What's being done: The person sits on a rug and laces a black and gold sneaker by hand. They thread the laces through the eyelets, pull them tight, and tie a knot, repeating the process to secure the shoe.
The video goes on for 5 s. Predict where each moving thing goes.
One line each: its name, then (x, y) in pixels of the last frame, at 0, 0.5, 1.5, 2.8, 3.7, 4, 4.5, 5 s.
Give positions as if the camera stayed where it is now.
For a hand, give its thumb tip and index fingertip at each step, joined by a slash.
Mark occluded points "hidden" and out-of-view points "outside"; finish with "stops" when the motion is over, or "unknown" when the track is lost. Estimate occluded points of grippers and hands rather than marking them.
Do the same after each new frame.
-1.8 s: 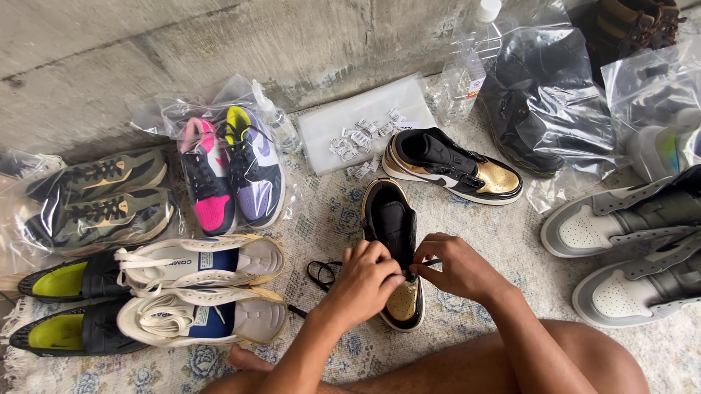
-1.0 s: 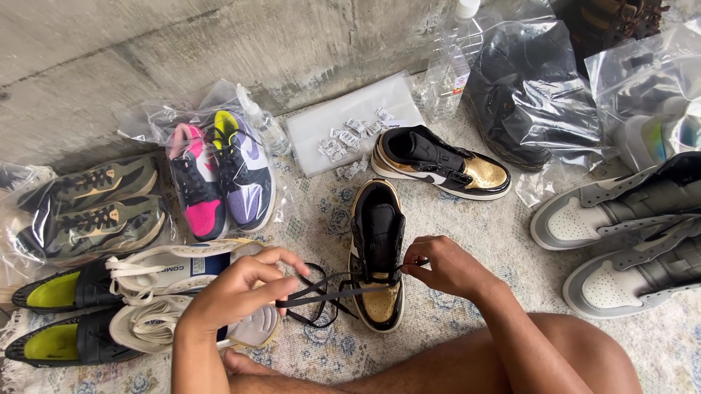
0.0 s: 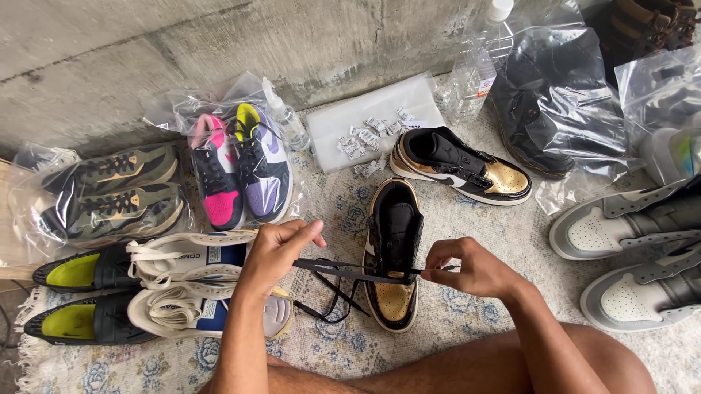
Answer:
black and gold sneaker: (394, 255) (394, 255) (398, 235) (372, 218) (373, 216) (371, 218) (372, 226) (370, 246)
black shoelace: (350, 274) (360, 287) (366, 294) (369, 295) (399, 252) (402, 241) (396, 253) (369, 266)
left hand: (319, 226)/(294, 266) (358, 247)/(342, 238) (383, 261)/(367, 191) (355, 269)/(337, 192) (353, 257)/(335, 185) (353, 249)/(330, 185) (362, 246)/(332, 186) (366, 249)/(326, 212)
right hand: (429, 277)/(428, 280) (414, 274)/(425, 270) (425, 254)/(449, 200) (389, 276)/(397, 263) (468, 237)/(466, 234) (496, 215)/(487, 213) (447, 231)/(457, 204) (392, 322)/(395, 261)

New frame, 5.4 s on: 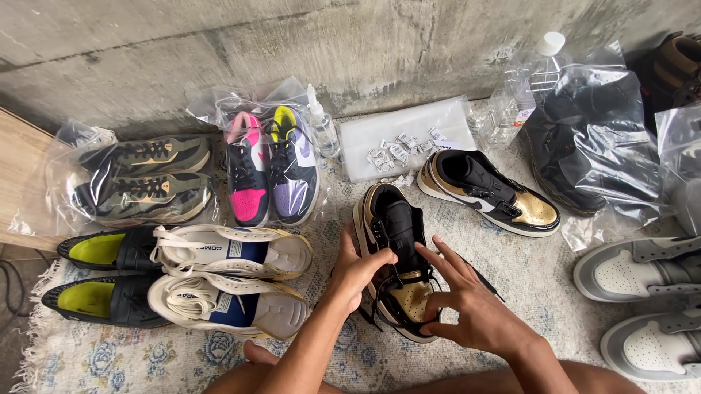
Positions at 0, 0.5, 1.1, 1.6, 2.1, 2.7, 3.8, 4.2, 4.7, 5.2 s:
black shoelace: (403, 282) (414, 306) (405, 297) (432, 275) (429, 284) (409, 293) (398, 280) (398, 281) (400, 290) (402, 288)
left hand: (393, 262)/(352, 222) (396, 274)/(375, 225) (388, 272)/(371, 228) (401, 269)/(376, 231) (397, 291)/(368, 261) (380, 280)/(372, 253) (360, 246)/(345, 227) (357, 269)/(363, 246) (344, 295)/(372, 301) (379, 283)/(381, 285)
right hand: (427, 333)/(427, 323) (426, 324)/(435, 317) (425, 315)/(414, 280) (494, 265)/(507, 287) (465, 257)/(469, 254) (443, 299)/(442, 290) (432, 297)/(426, 288) (440, 285)/(439, 275) (433, 289)/(432, 283) (430, 291)/(434, 292)

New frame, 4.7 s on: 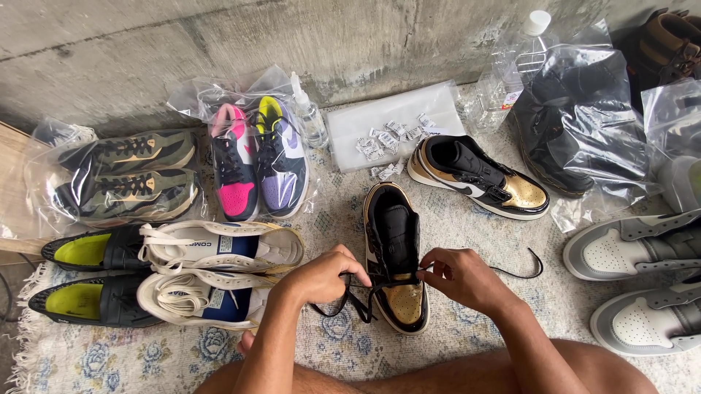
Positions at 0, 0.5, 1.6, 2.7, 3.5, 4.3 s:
black shoelace: (392, 278) (394, 276) (411, 274) (429, 273) (441, 273) (463, 272)
left hand: (336, 285)/(364, 290) (370, 272)/(372, 273) (362, 275)/(370, 276) (377, 279)/(373, 276) (383, 287)/(370, 274) (380, 272)/(380, 254)
right hand: (424, 276)/(423, 270) (422, 278)/(425, 278) (475, 275)/(489, 279) (518, 278)/(522, 280) (568, 280)/(572, 284) (401, 275)/(399, 270)

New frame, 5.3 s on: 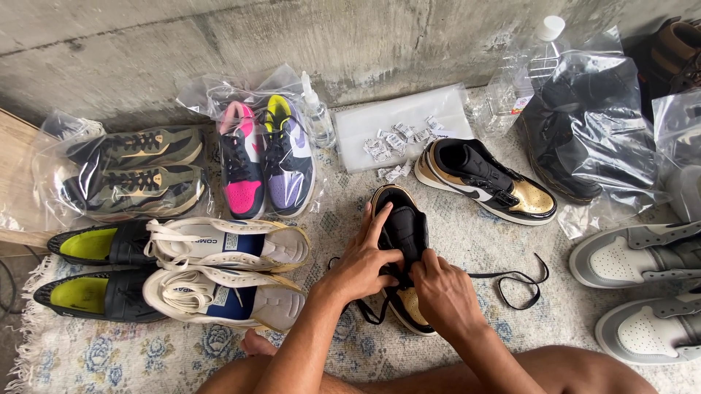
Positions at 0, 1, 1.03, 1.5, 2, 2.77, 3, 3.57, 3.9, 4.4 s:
black and gold sneaker: (404, 258) (406, 259) (406, 259) (406, 259) (407, 260) (409, 260) (408, 258) (406, 256) (405, 259) (402, 273)
black shoelace: (471, 276) (406, 278) (406, 278) (407, 280) (407, 280) (412, 281) (412, 280) (416, 277) (426, 275) (490, 309)
right hand: (425, 269)/(425, 271) (417, 269)/(432, 276) (417, 270)/(432, 276) (418, 272)/(436, 274) (421, 273)/(438, 277) (427, 275)/(442, 283) (429, 271)/(443, 280) (434, 266)/(449, 279) (500, 247)/(509, 278) outside

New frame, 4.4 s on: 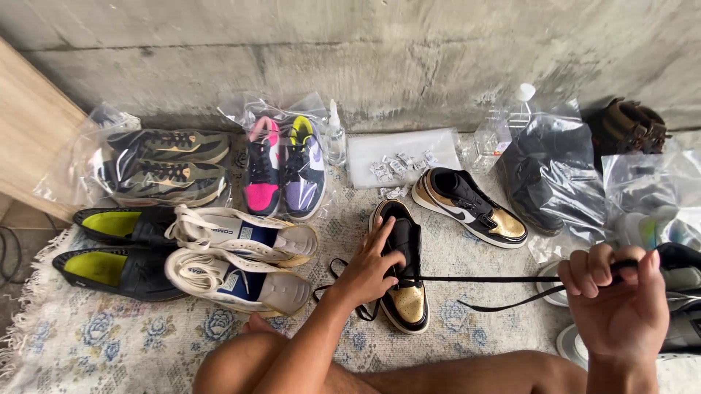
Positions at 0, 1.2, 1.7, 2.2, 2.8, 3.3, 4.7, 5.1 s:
black shoelace: (471, 279) (335, 296) (372, 295) (403, 289) (404, 287) (409, 284) (424, 284) (421, 288)
right hand: (654, 255)/(626, 280) (292, 203)/(297, 201) (419, 314)/(413, 312) (424, 290)/(422, 289) (425, 281)/(427, 282) (430, 282)/(433, 284) (433, 281)/(435, 284) (471, 279)/(471, 286)

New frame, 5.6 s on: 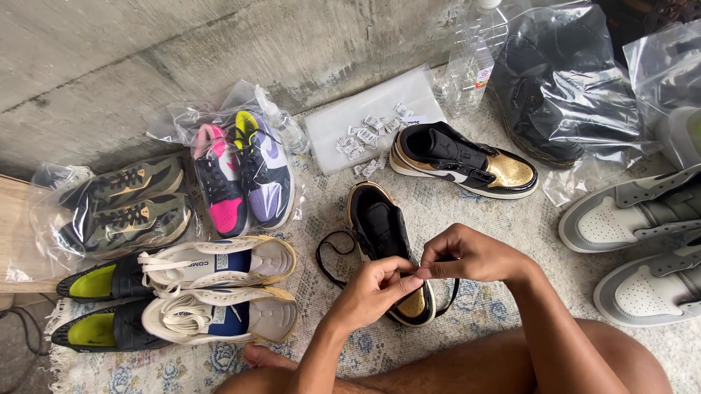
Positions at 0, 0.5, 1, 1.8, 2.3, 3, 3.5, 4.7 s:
black shoelace: (416, 274) (405, 294) (381, 308) (396, 287) (392, 276) (380, 306) (382, 304) (383, 295)
left hand: (419, 284)/(420, 278) (375, 316)/(369, 317) (302, 343)/(298, 346) (390, 289)/(385, 272) (375, 288)/(367, 300) (338, 351)/(320, 349) (386, 250)/(346, 240) (370, 218)/(353, 219)
right hand: (429, 278)/(423, 281) (444, 284)/(437, 284) (472, 285)/(461, 289) (424, 268)/(421, 271) (425, 271)/(418, 271) (442, 269)/(451, 264) (443, 245)/(440, 244) (409, 235)/(397, 244)

